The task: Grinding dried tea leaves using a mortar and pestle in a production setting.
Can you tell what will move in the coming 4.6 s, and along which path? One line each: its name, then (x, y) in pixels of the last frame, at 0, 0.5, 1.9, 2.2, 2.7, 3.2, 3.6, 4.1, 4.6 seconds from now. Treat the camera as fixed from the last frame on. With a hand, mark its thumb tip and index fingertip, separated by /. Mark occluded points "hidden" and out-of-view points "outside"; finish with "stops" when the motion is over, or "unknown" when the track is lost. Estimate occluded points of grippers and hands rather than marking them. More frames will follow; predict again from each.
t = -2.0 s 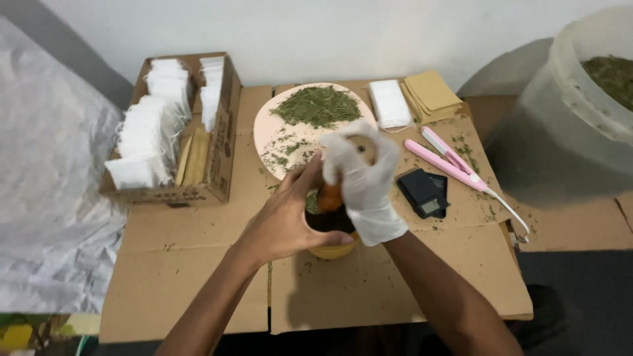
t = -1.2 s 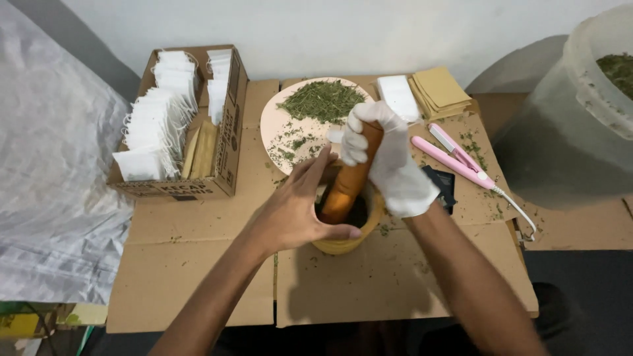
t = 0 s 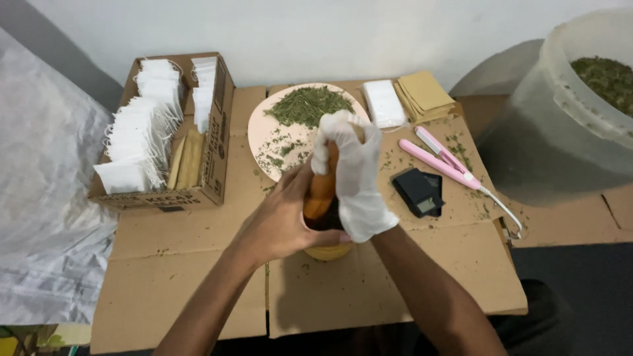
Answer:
wooden pestle: (328, 176) (340, 180) (351, 198) (344, 177) (346, 177) (346, 174) (357, 189) (355, 192) (362, 186)
right hand: (322, 123)/(321, 150) (329, 134)/(323, 149) (358, 155)/(351, 169) (338, 130)/(335, 155) (325, 130)/(328, 154) (327, 131)/(327, 147) (361, 135)/(358, 166) (340, 142)/(342, 162) (373, 122)/(368, 143)

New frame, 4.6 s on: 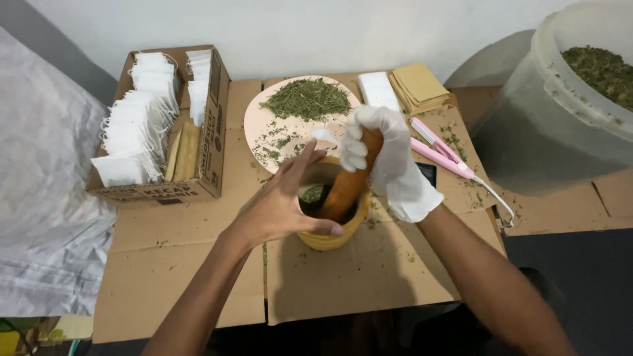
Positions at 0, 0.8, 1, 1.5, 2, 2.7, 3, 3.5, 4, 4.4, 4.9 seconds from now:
wooden pestle: (353, 174) (325, 169) (342, 179) (325, 175) (330, 179) (320, 171) (321, 177) (325, 165) (335, 174) (330, 159) (333, 171)
left hand: (345, 241)/(312, 143) (348, 243)/(314, 158) (347, 245)/(313, 146) (340, 253)/(308, 156) (336, 250)/(323, 169) (341, 254)/(324, 156) (344, 252)/(317, 157) (339, 250)/(319, 156) (341, 251)/(318, 154) (339, 249)/(320, 153) (341, 254)/(318, 153)
right hand: (362, 110)/(358, 132) (287, 121)/(299, 151) (339, 135)/(334, 143) (274, 148)/(284, 158) (335, 113)/(325, 133) (308, 124)/(309, 150) (278, 137)/(288, 156) (305, 126)/(308, 156) (302, 137)/(311, 162) (310, 118)/(312, 147) (310, 131)/(306, 144)

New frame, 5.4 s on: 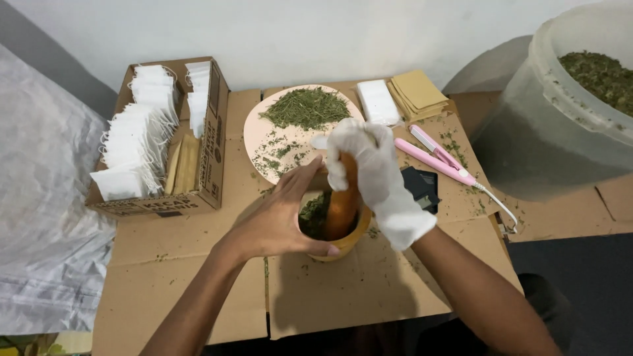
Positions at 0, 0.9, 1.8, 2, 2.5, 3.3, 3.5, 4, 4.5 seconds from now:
wooden pestle: (346, 191) (324, 187) (345, 192) (334, 181) (345, 180) (330, 184) (330, 188) (338, 199) (316, 184)
right hand: (334, 132)/(337, 164) (292, 152)/(291, 165) (323, 149)/(326, 165) (311, 136)/(309, 161) (335, 133)/(338, 133) (321, 112)/(318, 137) (293, 165)/(300, 175) (309, 164)/(306, 173) (283, 150)/(295, 180)

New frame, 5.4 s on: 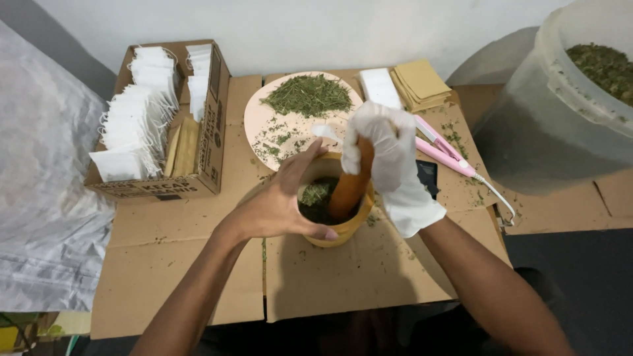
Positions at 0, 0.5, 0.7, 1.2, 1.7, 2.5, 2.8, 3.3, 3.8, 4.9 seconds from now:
wooden pestle: (356, 173) (340, 170) (352, 169) (345, 173) (341, 181) (329, 156) (333, 172) (338, 171) (345, 179) (338, 169)
left hand: (338, 250)/(316, 140) (338, 250)/(319, 143) (339, 250)/(319, 143) (343, 246)/(320, 146) (339, 250)/(324, 154) (340, 247)/(323, 157) (341, 246)/(317, 138) (343, 248)/(319, 146) (342, 253)/(318, 141) (340, 249)/(318, 139)
right hand: (349, 119)/(349, 149) (348, 108)/(343, 133) (333, 112)/(336, 140) (320, 125)/(329, 155) (318, 136)/(321, 163) (301, 106)/(306, 133) (334, 112)/(331, 138) (301, 136)/(310, 161) (339, 133)/(337, 171) (360, 102)/(345, 126)

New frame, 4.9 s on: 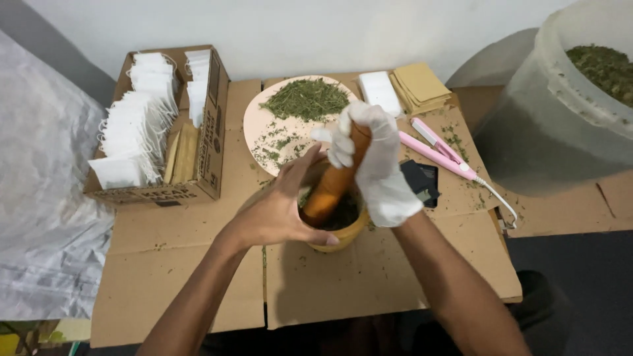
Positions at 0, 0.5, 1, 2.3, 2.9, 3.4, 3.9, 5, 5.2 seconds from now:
wooden pestle: (337, 174) (332, 172) (343, 167) (342, 171) (356, 179) (318, 164) (341, 159) (333, 171) (351, 160)
left hand: (340, 255)/(316, 144) (339, 256)/(314, 145) (339, 253)/(319, 147) (343, 257)/(317, 146) (342, 258)/(316, 149) (343, 252)/(321, 162) (341, 254)/(321, 147) stops
right hand: (358, 107)/(344, 131) (342, 109)/(330, 135) (333, 105)/(337, 125) (339, 119)/(335, 138) (357, 105)/(354, 138) (272, 140)/(283, 163) (327, 124)/(326, 140) (326, 95)/(323, 122) (320, 128)/(322, 151)

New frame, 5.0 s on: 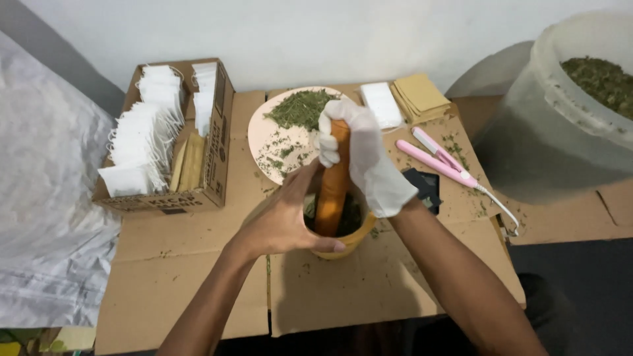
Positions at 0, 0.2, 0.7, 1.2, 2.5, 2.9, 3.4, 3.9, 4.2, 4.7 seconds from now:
wooden pestle: (334, 178) (352, 166) (333, 165) (334, 179) (339, 170) (352, 172) (351, 182) (336, 181) (351, 174) (349, 187)
left hand: (350, 258)/(320, 159) (350, 256)/(321, 158) (348, 255)/(318, 160) (349, 260)/(316, 162) (352, 260)/(308, 171) (348, 266)/(331, 161) (327, 259)/(327, 165) (315, 200)/(316, 158) (321, 143)/(345, 152) (300, 149)/(337, 166)
right hand: (328, 105)/(325, 130) (322, 136)/(324, 158) (316, 101)/(315, 123) (312, 109)/(312, 136) (297, 148)/(301, 161) (332, 127)/(336, 166) (325, 133)/(336, 165) (296, 164)/(298, 163) (339, 133)/(339, 159) (344, 127)/(342, 157)

